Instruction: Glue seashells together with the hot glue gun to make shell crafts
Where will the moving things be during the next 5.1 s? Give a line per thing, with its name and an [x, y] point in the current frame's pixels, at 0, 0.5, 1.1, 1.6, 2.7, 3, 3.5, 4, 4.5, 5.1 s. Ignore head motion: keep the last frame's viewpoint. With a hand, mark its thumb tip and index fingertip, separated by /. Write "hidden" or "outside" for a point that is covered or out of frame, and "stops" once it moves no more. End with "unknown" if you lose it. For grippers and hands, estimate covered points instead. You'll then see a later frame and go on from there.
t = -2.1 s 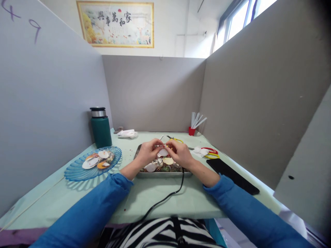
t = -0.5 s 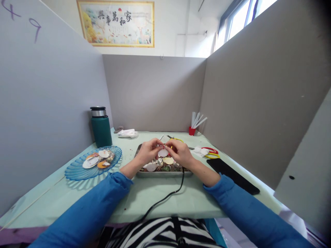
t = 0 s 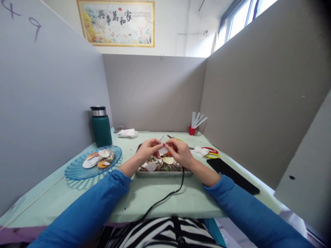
right hand: [167, 147]/[166, 145] [166, 151]/[165, 144] [165, 151]/[165, 151] [165, 150]/[166, 152] [167, 148]/[166, 151] [167, 147]/[167, 151] [167, 148]/[167, 152] [169, 144]/[167, 149] [167, 146]/[169, 151] [170, 142]/[170, 145]

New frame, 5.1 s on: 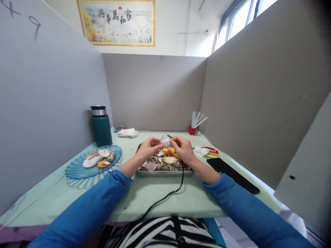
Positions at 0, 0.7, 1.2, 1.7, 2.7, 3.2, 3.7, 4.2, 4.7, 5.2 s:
white seashell craft piece: [166, 143] [164, 144] [157, 144] [155, 143] [155, 142] [155, 141] stops
yellow hot glue gun: [171, 152] [171, 152] [170, 147] [181, 127] [168, 142] [169, 141] [168, 142] stops
left hand: [165, 146]/[162, 143] [165, 145]/[167, 143] [158, 140]/[157, 143] [157, 141]/[154, 142] [157, 141]/[154, 142] [156, 141]/[153, 141] stops
right hand: [171, 141]/[170, 144] [168, 147]/[162, 143] [171, 153]/[175, 150] [181, 129]/[179, 132] [166, 150]/[166, 149] stops

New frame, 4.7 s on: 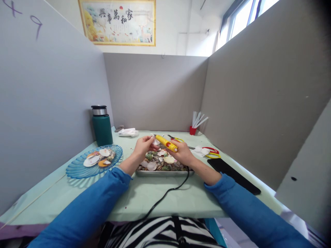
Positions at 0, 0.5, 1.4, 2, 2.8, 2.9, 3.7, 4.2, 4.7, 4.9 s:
white seashell craft piece: [155, 141] [155, 139] [155, 140] [155, 139] [157, 141] [156, 141] [161, 144] [165, 143] [163, 149] [163, 148]
yellow hot glue gun: [167, 143] [168, 143] [167, 143] [168, 142] [171, 146] [173, 146] [170, 154] stops
left hand: [157, 137]/[156, 140] [155, 138]/[154, 139] [156, 138]/[155, 139] [154, 138]/[153, 138] [158, 139]/[155, 140] [157, 139]/[155, 140] [164, 142]/[160, 144] [166, 145]/[164, 144] [162, 142]/[162, 146] [162, 143]/[162, 146]
right hand: [167, 149]/[166, 147] [168, 149]/[167, 147] [168, 149]/[167, 147] [170, 147]/[168, 143] [174, 152]/[174, 148] [177, 152]/[176, 146] [167, 147]/[168, 149] [169, 144]/[171, 150] [168, 146]/[171, 152] [168, 146]/[171, 154]

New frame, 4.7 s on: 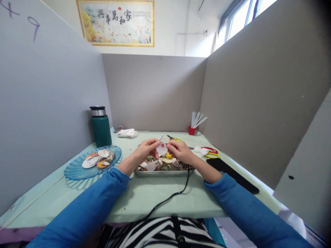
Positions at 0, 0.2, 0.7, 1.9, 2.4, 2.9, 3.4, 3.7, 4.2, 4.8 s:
left hand: [161, 143]/[161, 146] [161, 143]/[161, 146] [164, 145]/[165, 143] [166, 149]/[165, 146] [163, 142]/[163, 146] [163, 144]/[163, 146] [165, 146]/[165, 145] stops
right hand: [167, 146]/[170, 152] [167, 146]/[170, 154] [169, 145]/[171, 152] [167, 147]/[165, 146] [168, 147]/[167, 143] [169, 146]/[166, 147] [168, 145]/[166, 147] [167, 148]/[166, 144] stops

